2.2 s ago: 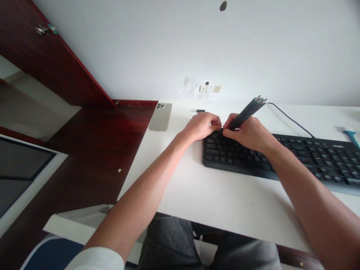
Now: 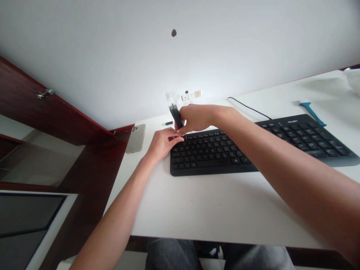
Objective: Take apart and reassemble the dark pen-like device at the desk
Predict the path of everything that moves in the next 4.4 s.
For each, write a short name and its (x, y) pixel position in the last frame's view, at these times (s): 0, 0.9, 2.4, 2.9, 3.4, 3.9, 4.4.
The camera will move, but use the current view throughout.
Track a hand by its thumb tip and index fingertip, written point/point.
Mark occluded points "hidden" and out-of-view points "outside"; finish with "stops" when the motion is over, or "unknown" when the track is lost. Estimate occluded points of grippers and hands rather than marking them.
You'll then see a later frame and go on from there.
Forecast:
right hand: (182, 136)/(181, 131) (183, 137)/(182, 130) (184, 139)/(187, 134) (185, 140)/(186, 135) (186, 143)/(186, 136) (180, 140)/(185, 132) (179, 140)/(185, 134)

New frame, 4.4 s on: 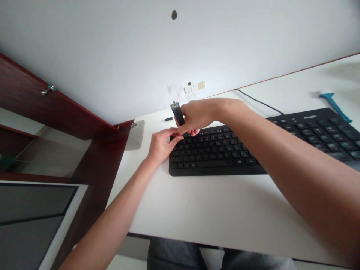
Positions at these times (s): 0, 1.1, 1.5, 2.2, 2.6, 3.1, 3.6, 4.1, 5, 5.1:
dark pen-like cleaning tool: (179, 116) (183, 114) (191, 116) (194, 115) (194, 118) (196, 120) (194, 120) (196, 120) stops
left hand: (182, 136)/(181, 135) (176, 130)/(178, 128) (173, 130)/(178, 125) (174, 130)/(178, 125) (174, 130)/(178, 125) (174, 130)/(178, 125) (174, 131)/(179, 125) (175, 132)/(180, 129) (181, 134)/(184, 134) (181, 133)/(184, 134)
right hand: (177, 139)/(184, 132) (180, 134)/(182, 133) (181, 135)/(178, 132) (181, 136)/(181, 135) (182, 138)/(178, 137) (181, 139)/(180, 141) (183, 139)/(181, 137) (185, 139)/(184, 138) stops

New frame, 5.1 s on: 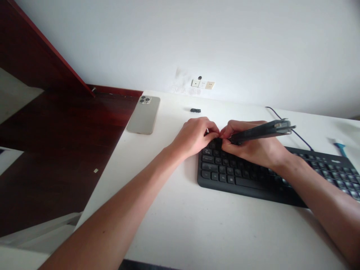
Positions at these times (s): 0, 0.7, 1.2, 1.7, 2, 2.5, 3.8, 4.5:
dark pen-like cleaning tool: (261, 131) (273, 111) (274, 104) (276, 108) (277, 110) (284, 115) (263, 109) (255, 111)
left hand: (215, 134)/(219, 137) (218, 130)/(221, 134) (227, 138)/(229, 123) (226, 121)/(225, 123) (226, 124)/(231, 113) (228, 123)/(230, 118) (227, 132)/(226, 132) (227, 135)/(224, 138)
right hand: (223, 143)/(226, 142) (231, 132)/(230, 130) (238, 119)/(233, 121) (245, 121)/(234, 113) (241, 126)/(234, 110) (239, 128)/(234, 116) (231, 132)/(231, 129) (235, 138)/(235, 139)

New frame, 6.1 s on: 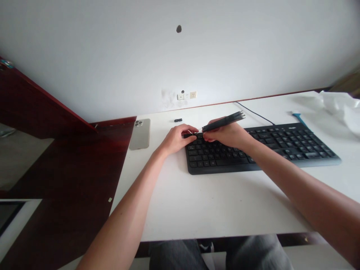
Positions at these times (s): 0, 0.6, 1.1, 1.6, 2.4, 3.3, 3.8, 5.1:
dark pen-like cleaning tool: (223, 121) (224, 122) (220, 120) (225, 120) (222, 115) (204, 122) (188, 122) (196, 120)
left hand: (195, 137)/(198, 132) (197, 137)/(200, 132) (199, 138)/(200, 137) (201, 137)/(199, 137) (199, 128)/(202, 124) (201, 122)/(194, 124) (191, 120)/(194, 120) (200, 123)/(201, 118)
right hand: (207, 137)/(209, 138) (205, 135)/(207, 135) (206, 134)/(212, 139) (204, 133)/(207, 142) (209, 128)/(215, 138) (200, 134)/(198, 139) (199, 136)/(195, 138) (204, 127)/(203, 134)

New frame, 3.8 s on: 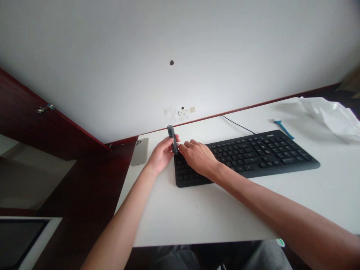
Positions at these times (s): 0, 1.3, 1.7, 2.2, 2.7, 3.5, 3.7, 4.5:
dark pen-like cleaning tool: (173, 140) (176, 138) (176, 138) (177, 138) (179, 137) (198, 130) (197, 130) (204, 135)
left hand: (173, 138)/(177, 137) (177, 141)/(181, 136) (177, 141)/(181, 138) (178, 142)/(182, 137) (181, 144)/(186, 138) (187, 147)/(191, 145) (184, 145)/(187, 142) (185, 146)/(186, 142)
right hand: (184, 150)/(182, 152) (182, 143)/(184, 149) (182, 143)/(185, 151) (183, 140)/(185, 150) (184, 139)/(186, 148) (187, 132)/(194, 134) (187, 131)/(191, 134) (185, 142)/(188, 142)

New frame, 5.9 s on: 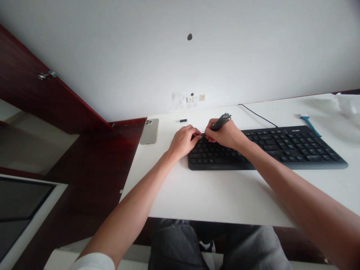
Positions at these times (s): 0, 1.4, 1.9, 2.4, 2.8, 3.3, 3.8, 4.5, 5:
dark pen-like cleaning tool: (219, 124) (216, 119) (199, 121) (197, 124) (202, 116) stops
small black keycap: hidden hidden hidden hidden (203, 134) (183, 126) stops
left hand: (200, 136)/(201, 137) (200, 136)/(200, 137) (200, 136)/(200, 137) (202, 137)/(203, 136) (202, 136)/(203, 136) (183, 128)/(184, 126) (185, 132)/(184, 128) (181, 129)/(182, 124) (185, 128)/(186, 127)
right hand: (208, 132)/(208, 135) (203, 130)/(205, 134) (204, 130)/(205, 131) (205, 132)/(205, 132) (209, 125)/(208, 125) stops

